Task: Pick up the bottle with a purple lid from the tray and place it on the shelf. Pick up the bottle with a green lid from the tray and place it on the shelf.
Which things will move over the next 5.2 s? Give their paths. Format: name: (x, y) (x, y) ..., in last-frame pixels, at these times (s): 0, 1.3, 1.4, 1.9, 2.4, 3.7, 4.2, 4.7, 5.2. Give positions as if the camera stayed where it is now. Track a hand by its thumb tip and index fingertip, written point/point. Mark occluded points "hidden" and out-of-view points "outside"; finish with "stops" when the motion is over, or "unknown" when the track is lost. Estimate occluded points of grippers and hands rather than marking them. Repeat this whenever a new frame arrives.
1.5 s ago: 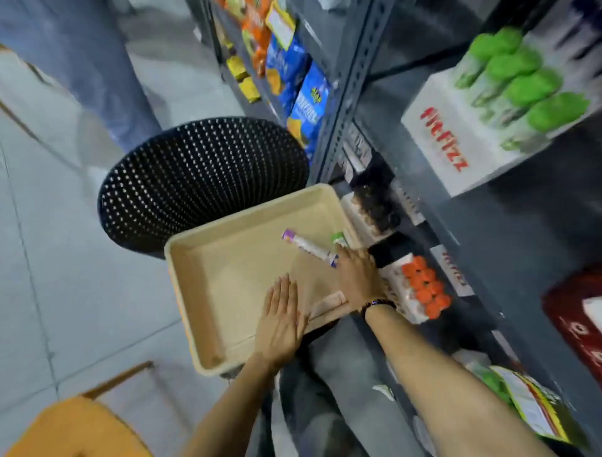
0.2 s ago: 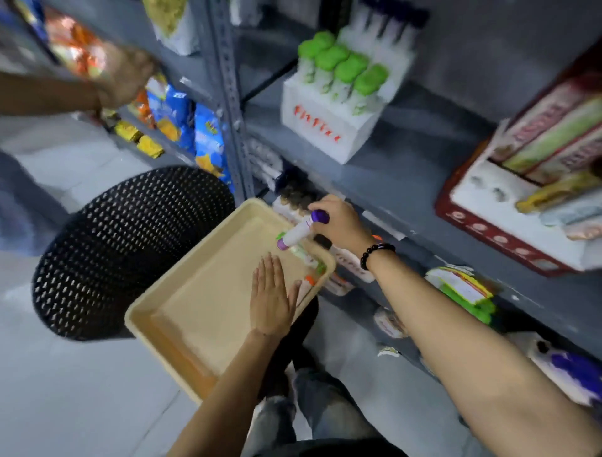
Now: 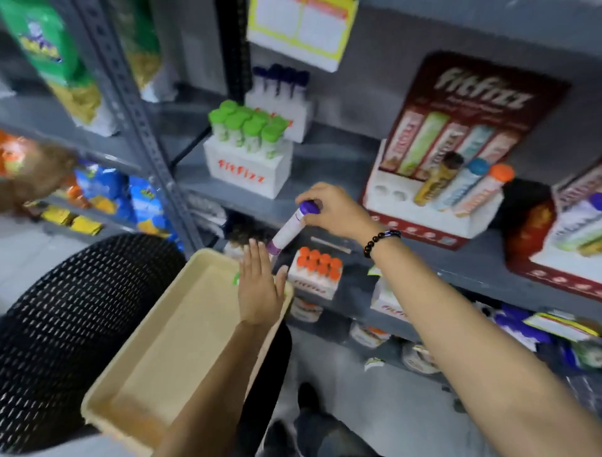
white tube bottle with purple lid: (292, 228) (405, 161) (402, 161) (396, 160) (393, 168) hidden hidden hidden (393, 169)
white tube bottle with green lid: (251, 282) (251, 282) (251, 282) (251, 282) (251, 282) (251, 282) (264, 267) (280, 249) (298, 229)
left hand: (284, 263)/(262, 251) (349, 219)/(334, 197) (349, 219)/(334, 197) (350, 220)/(334, 197) (350, 220)/(334, 197) (268, 336)/(247, 329) (271, 333)/(252, 331) (268, 327)/(250, 329) (277, 261)/(255, 256)
right hand: (306, 220)/(298, 205) (415, 133)/(425, 128) (410, 135)/(423, 134) (406, 136)/(404, 139) (399, 147)/(397, 141) (253, 276)/(239, 274) (239, 280)/(236, 280) (243, 272)/(235, 266) (292, 211)/(294, 200)

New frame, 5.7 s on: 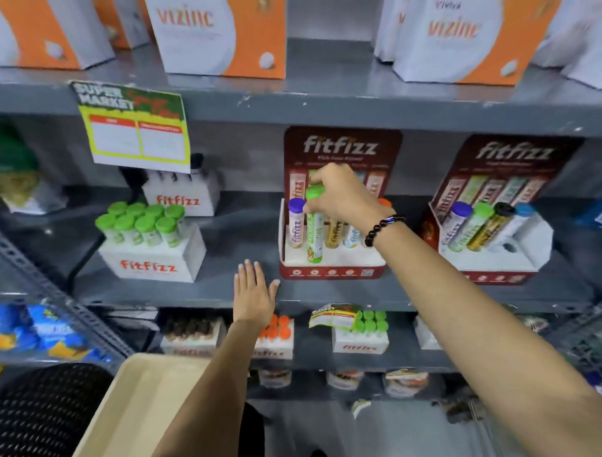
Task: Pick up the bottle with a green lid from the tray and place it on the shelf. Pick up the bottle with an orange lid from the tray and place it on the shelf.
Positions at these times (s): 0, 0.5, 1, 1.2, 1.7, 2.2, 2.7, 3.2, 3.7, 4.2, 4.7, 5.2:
white tube bottle with orange lid: (222, 423) (222, 423) (222, 423) (222, 423) (222, 423) (222, 423) (222, 423) (221, 436) (210, 432) (277, 325) (543, 233) (580, 233)
left hand: (275, 275)/(253, 261) (277, 278)/(256, 262) (278, 278)/(258, 261) (277, 278)/(258, 261) (278, 279)/(258, 261) (236, 328)/(212, 316) outside outside outside (268, 369)/(233, 367) (452, 293)/(403, 270) (433, 285)/(406, 265)
right hand: (303, 208)/(315, 189) (318, 199)/(309, 180) (329, 202)/(308, 195) (330, 207)/(304, 194) (326, 213)/(307, 190) (246, 246)/(233, 227) (205, 383)/(186, 392) (225, 397)/(226, 403) (216, 406)/(212, 406) (283, 308)/(266, 301) (539, 216)/(515, 205) (570, 210)/(550, 204)

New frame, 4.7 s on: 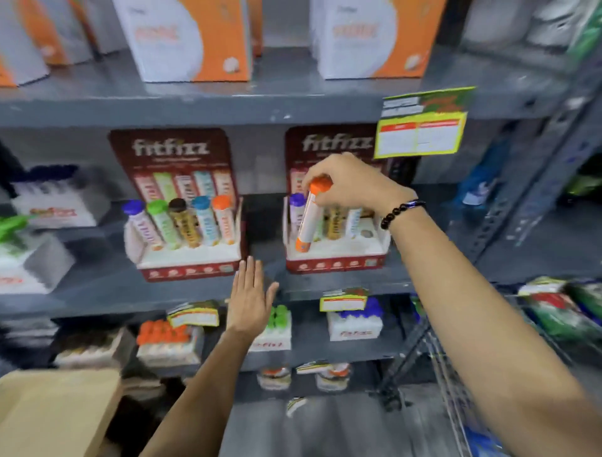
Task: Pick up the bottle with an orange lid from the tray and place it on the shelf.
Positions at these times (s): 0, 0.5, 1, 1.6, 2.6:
white tube bottle with orange lid: (311, 215) (378, 212) stops
left hand: (276, 280)/(256, 262) (293, 275)/(274, 258) stops
right hand: (319, 199)/(303, 192) (374, 193)/(364, 189) (386, 200)/(375, 189) (374, 190)/(387, 189) (372, 200)/(365, 195)

